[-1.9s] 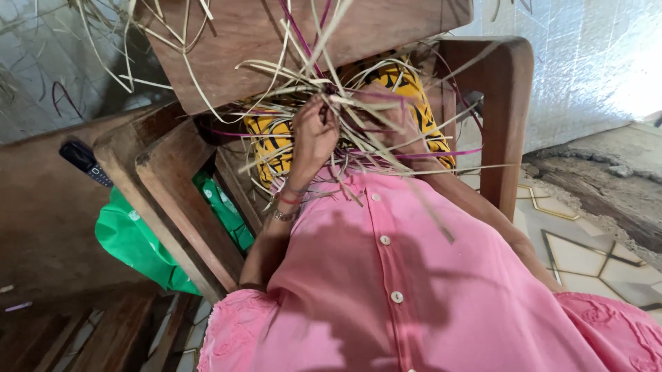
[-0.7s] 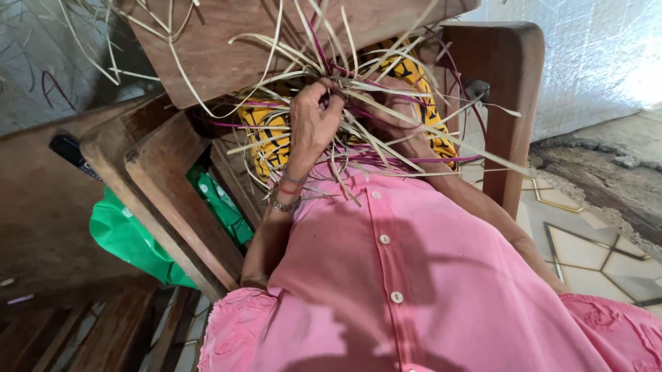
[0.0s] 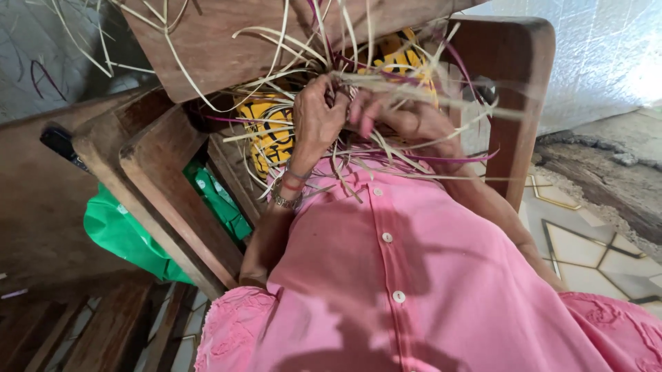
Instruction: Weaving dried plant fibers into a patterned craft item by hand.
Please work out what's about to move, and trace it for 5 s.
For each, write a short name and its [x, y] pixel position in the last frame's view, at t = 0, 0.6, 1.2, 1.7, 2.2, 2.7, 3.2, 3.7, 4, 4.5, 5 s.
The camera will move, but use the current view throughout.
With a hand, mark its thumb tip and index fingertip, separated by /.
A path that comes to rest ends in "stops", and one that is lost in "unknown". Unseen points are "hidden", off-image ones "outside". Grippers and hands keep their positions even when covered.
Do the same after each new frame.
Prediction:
woven straw and magenta craft piece: [341, 85] [340, 84] [338, 97] [338, 104] [344, 108] [342, 103] [343, 95] [342, 93] [336, 97] [343, 98] [349, 100]
left hand: [339, 96]/[341, 93] [338, 92]/[336, 100] [342, 100]/[341, 106] [341, 96]/[338, 105] [334, 112]/[331, 112] [332, 111]/[328, 120] [339, 116]/[344, 113] [340, 107]/[335, 111] [328, 126]/[326, 126] [351, 114]/[346, 105] [354, 118]/[349, 115]
right hand: [375, 111]/[360, 120] [354, 86]/[351, 83] [334, 132]/[339, 134] [318, 157]/[323, 154] [327, 179]/[321, 177] [338, 181]/[320, 164] [357, 121]/[341, 115] [339, 129]/[336, 122] [339, 133]/[332, 118] [349, 134]/[353, 124] [347, 153]/[339, 145]

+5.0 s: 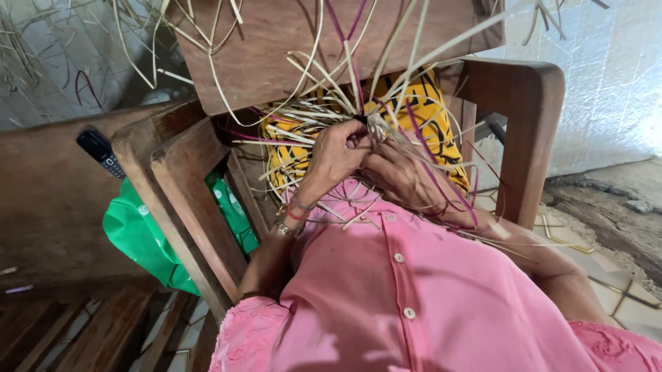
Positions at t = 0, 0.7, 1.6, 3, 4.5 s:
woven straw and magenta craft piece: [370, 126] [369, 132] [347, 122] [345, 130] [318, 100]
left hand: [373, 143]/[369, 140] [366, 136]/[365, 145] [333, 136]/[336, 132] [336, 140]/[333, 140] [317, 139]/[315, 126]
right hand: [365, 174]/[358, 166] [379, 210]/[369, 216] [356, 121]/[361, 122] [360, 129]/[361, 128] [333, 129]/[324, 110]

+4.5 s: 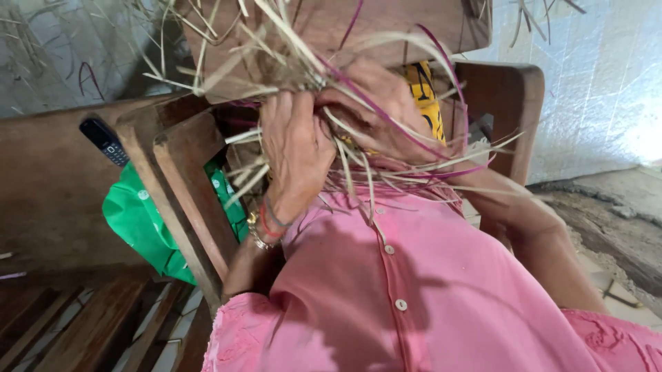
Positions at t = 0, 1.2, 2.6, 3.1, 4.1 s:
woven straw and magenta craft piece: [316, 87] [334, 27] [337, 32] [346, 38] [314, 32]
left hand: [314, 125]/[312, 112] [310, 75]/[319, 67] [325, 56]/[335, 41] [332, 59]/[340, 64] [332, 67]/[339, 47]
right hand: [329, 114]/[321, 97] [347, 61]/[347, 55] [343, 52]/[345, 46] [362, 59]/[371, 54] [322, 37]/[320, 49]

